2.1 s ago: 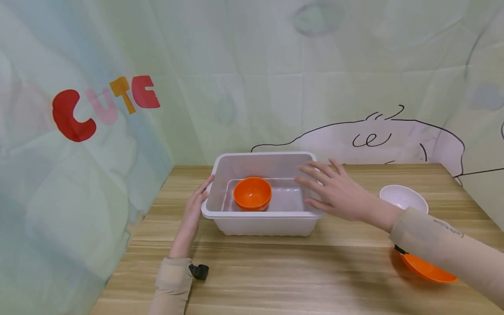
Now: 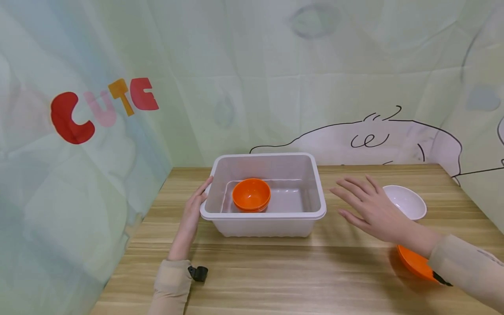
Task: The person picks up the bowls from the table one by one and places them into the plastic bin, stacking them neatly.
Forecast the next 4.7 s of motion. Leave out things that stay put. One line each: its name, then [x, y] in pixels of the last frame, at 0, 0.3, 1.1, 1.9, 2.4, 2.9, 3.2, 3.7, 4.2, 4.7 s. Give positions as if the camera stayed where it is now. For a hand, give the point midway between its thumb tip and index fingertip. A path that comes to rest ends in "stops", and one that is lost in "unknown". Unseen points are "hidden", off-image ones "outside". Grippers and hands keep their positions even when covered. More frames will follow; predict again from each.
right hand: [325, 200] [329, 203] [346, 213] [363, 227] [369, 234] [375, 240] [380, 244] [383, 248] stops

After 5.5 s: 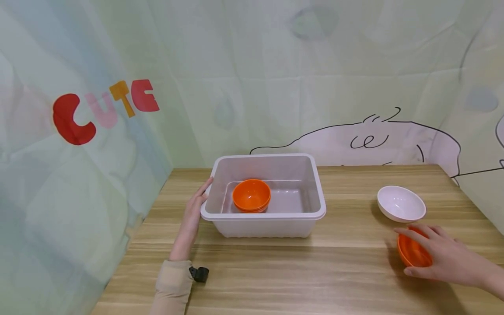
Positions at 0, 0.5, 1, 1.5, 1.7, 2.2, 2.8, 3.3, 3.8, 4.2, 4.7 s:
orange plastic bowl: [424, 251] [421, 246] [417, 244] [411, 236] [409, 234] [403, 228] [395, 218] [385, 207] [378, 200] [369, 194] [357, 187]
right hand: [385, 249] [383, 245] [380, 241] [374, 233] [373, 231] [367, 226] [361, 217] [352, 207] [345, 200] [338, 195] [327, 190]

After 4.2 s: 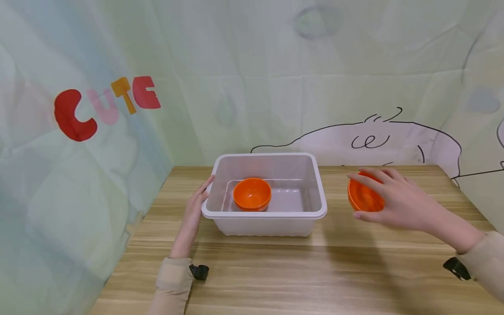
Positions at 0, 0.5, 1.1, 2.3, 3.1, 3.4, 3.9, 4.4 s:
orange plastic bowl: [371, 193] [359, 187] [349, 181] [329, 168] [314, 157] [306, 153] [296, 151] [289, 150]
right hand: [339, 195] [328, 189] [319, 184] [301, 172] [286, 161] [280, 157] [270, 155] [264, 153]

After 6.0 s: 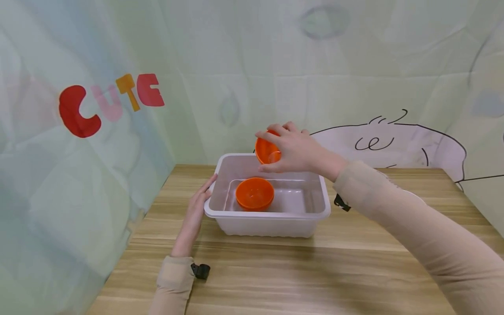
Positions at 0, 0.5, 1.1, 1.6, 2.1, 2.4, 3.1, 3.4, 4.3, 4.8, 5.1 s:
orange plastic bowl: [273, 149] [268, 152] [262, 154] [256, 158] [254, 161] [251, 164] [246, 169] [244, 171] [240, 178] [242, 181] [243, 183]
right hand: [249, 152] [244, 154] [238, 156] [232, 158] [230, 162] [227, 166] [223, 176] [222, 178] [218, 186] [218, 189] [219, 190]

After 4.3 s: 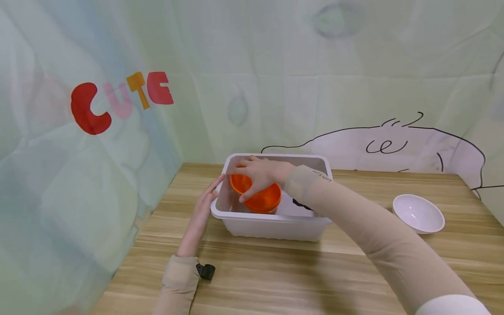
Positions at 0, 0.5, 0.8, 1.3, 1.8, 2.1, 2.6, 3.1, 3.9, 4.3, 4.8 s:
orange plastic bowl: [248, 179] [250, 182] [251, 184] [254, 187] [257, 189] [259, 190] stops
right hand: [225, 186] [226, 189] [227, 190] [230, 191] [232, 193] [234, 194] [234, 195] [234, 195] [235, 193] [235, 190] [236, 187]

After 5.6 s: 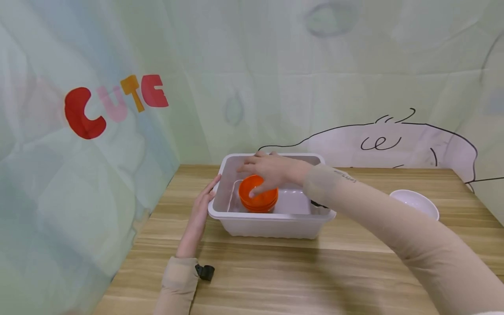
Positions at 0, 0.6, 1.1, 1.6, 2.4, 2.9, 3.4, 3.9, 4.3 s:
right hand: [235, 183] [243, 180] [255, 178] [265, 178] [281, 181] [291, 178] [302, 174] [316, 172] [327, 175]

